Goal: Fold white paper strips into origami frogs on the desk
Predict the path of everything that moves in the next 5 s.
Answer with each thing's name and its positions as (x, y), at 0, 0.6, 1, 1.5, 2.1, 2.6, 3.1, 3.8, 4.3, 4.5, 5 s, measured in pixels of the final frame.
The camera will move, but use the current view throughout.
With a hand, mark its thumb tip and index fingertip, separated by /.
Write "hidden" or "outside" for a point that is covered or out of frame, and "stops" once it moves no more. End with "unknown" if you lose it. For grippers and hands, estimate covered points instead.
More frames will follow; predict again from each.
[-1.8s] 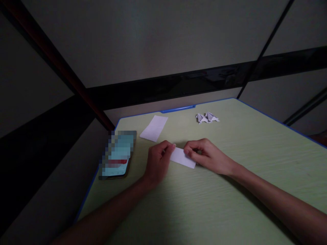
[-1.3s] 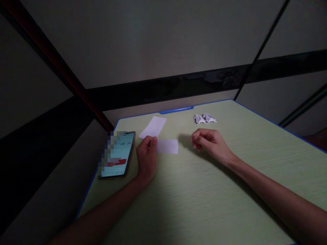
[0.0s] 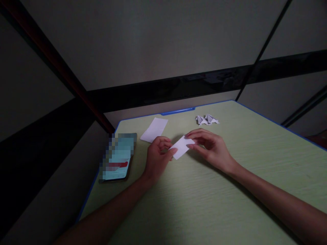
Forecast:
white paper strip: (181, 147) (184, 152) (185, 153) (185, 155) (186, 157) (183, 156) (183, 152) (185, 159) (177, 147) (179, 150) (175, 149)
left hand: (178, 149)/(170, 143) (180, 150)/(180, 156) (182, 151)/(181, 159) (182, 151)/(180, 162) (183, 158)/(187, 158) (186, 157)/(184, 156) (183, 153)/(180, 147) (185, 156)/(184, 160) (177, 148)/(177, 147) (179, 149)/(179, 149) (171, 142)/(171, 141)
right hand: (189, 145)/(187, 140) (190, 146)/(190, 142) (190, 148)/(190, 142) (190, 150)/(189, 143) (189, 150)/(189, 145) (185, 161)/(180, 138) (188, 151)/(186, 132) (185, 153)/(184, 139) (184, 165)/(179, 153) (186, 157)/(179, 152) (189, 157)/(178, 150)

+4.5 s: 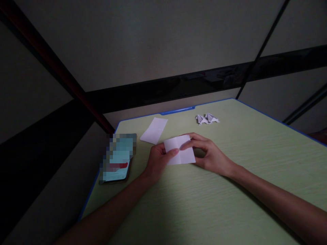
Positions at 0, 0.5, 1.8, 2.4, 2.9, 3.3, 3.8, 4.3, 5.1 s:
white paper strip: (179, 150) (175, 149) (178, 146) (185, 155) (183, 144) (188, 158) (191, 159) (189, 160) (183, 158)
left hand: (179, 150)/(179, 149) (171, 142)/(171, 142) (171, 142)/(170, 142) (177, 147)/(176, 141) (177, 146)/(180, 147) (186, 160)/(185, 147) (185, 156)/(184, 145) (180, 154)/(183, 142) (178, 151)/(176, 139)
right hand: (186, 158)/(179, 152) (189, 157)/(178, 151) (190, 144)/(187, 148) (189, 152)/(184, 140) (186, 147)/(189, 153) (188, 143)/(188, 148) (189, 141)/(189, 143) (187, 143)/(186, 149) (186, 144)/(187, 149)

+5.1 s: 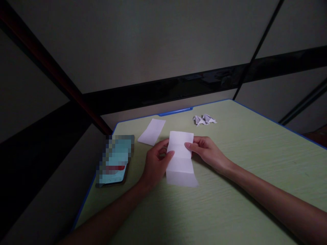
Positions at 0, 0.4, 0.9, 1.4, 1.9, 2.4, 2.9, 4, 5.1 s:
white paper strip: (180, 159) (183, 162) (182, 156) (181, 164) (183, 168) (183, 168) (185, 158) (183, 160) (184, 161)
left hand: (175, 152)/(173, 141) (179, 155)/(178, 144) (177, 152)/(180, 148) (176, 152)/(177, 143) (175, 154)/(184, 149) (174, 155)/(182, 146) (180, 153)/(178, 159) (176, 149)/(172, 161) (179, 152)/(174, 161)
right hand: (183, 145)/(184, 150) (184, 146)/(191, 149) (188, 140)/(188, 146) (185, 143)/(186, 151) (187, 141)/(190, 143) (180, 152)/(182, 154) (186, 142)/(185, 144) (186, 145)/(184, 146) (186, 147)/(186, 149)

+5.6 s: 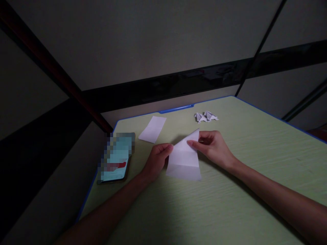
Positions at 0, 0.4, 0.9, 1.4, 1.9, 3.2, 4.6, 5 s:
left hand: (175, 147)/(170, 156) (174, 145)/(172, 153) (175, 146)/(170, 157) (174, 144)/(172, 155) (181, 151)/(176, 160) (175, 146)/(168, 160) (179, 149)/(173, 160) (178, 147)/(174, 159)
right hand: (188, 142)/(187, 144) (188, 142)/(188, 144) (188, 142)/(190, 146) (188, 143)/(189, 146) (185, 146)/(189, 150) (187, 146)/(189, 149) (184, 149)/(193, 141) (184, 149)/(195, 139)

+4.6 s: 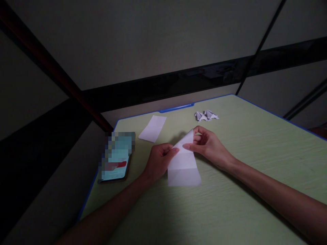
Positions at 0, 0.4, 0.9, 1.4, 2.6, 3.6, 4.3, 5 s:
white paper strip: (183, 161) (185, 159) (186, 157) (185, 162) (188, 165) (190, 185) (198, 163) (184, 148)
left hand: (179, 148)/(173, 159) (179, 146)/(174, 158) (179, 148)/(173, 160) (182, 151)/(173, 164) (184, 153)/(174, 166) (182, 151)/(175, 162) (182, 153)/(179, 165) (177, 144)/(173, 154)
right hand: (184, 148)/(193, 140) (185, 148)/(195, 138) (185, 147)/(198, 137) (182, 149)/(190, 137) (194, 131)/(201, 127) (179, 151)/(190, 159) (194, 132)/(202, 143) (192, 134)/(199, 137)

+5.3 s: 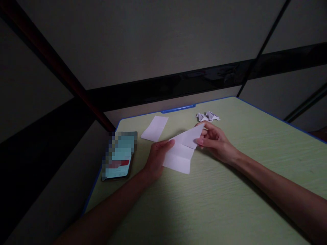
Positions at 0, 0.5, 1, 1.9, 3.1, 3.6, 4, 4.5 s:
white paper strip: (182, 149) (185, 183) (182, 180) (187, 168) (185, 164) (187, 163) (186, 166) (182, 159)
left hand: (176, 141)/(176, 148) (185, 165)/(181, 172) (186, 163)/(184, 170) (185, 155)/(185, 160) (183, 150)/(177, 162) (183, 151)/(175, 164) (181, 150)/(174, 163) (174, 145)/(171, 155)
right hand: (197, 142)/(197, 132) (209, 176)/(202, 176) (198, 172)/(206, 175) (188, 147)/(192, 151) (185, 146)/(187, 148) (188, 142)/(193, 149) (186, 142)/(199, 153) (185, 144)/(196, 155)

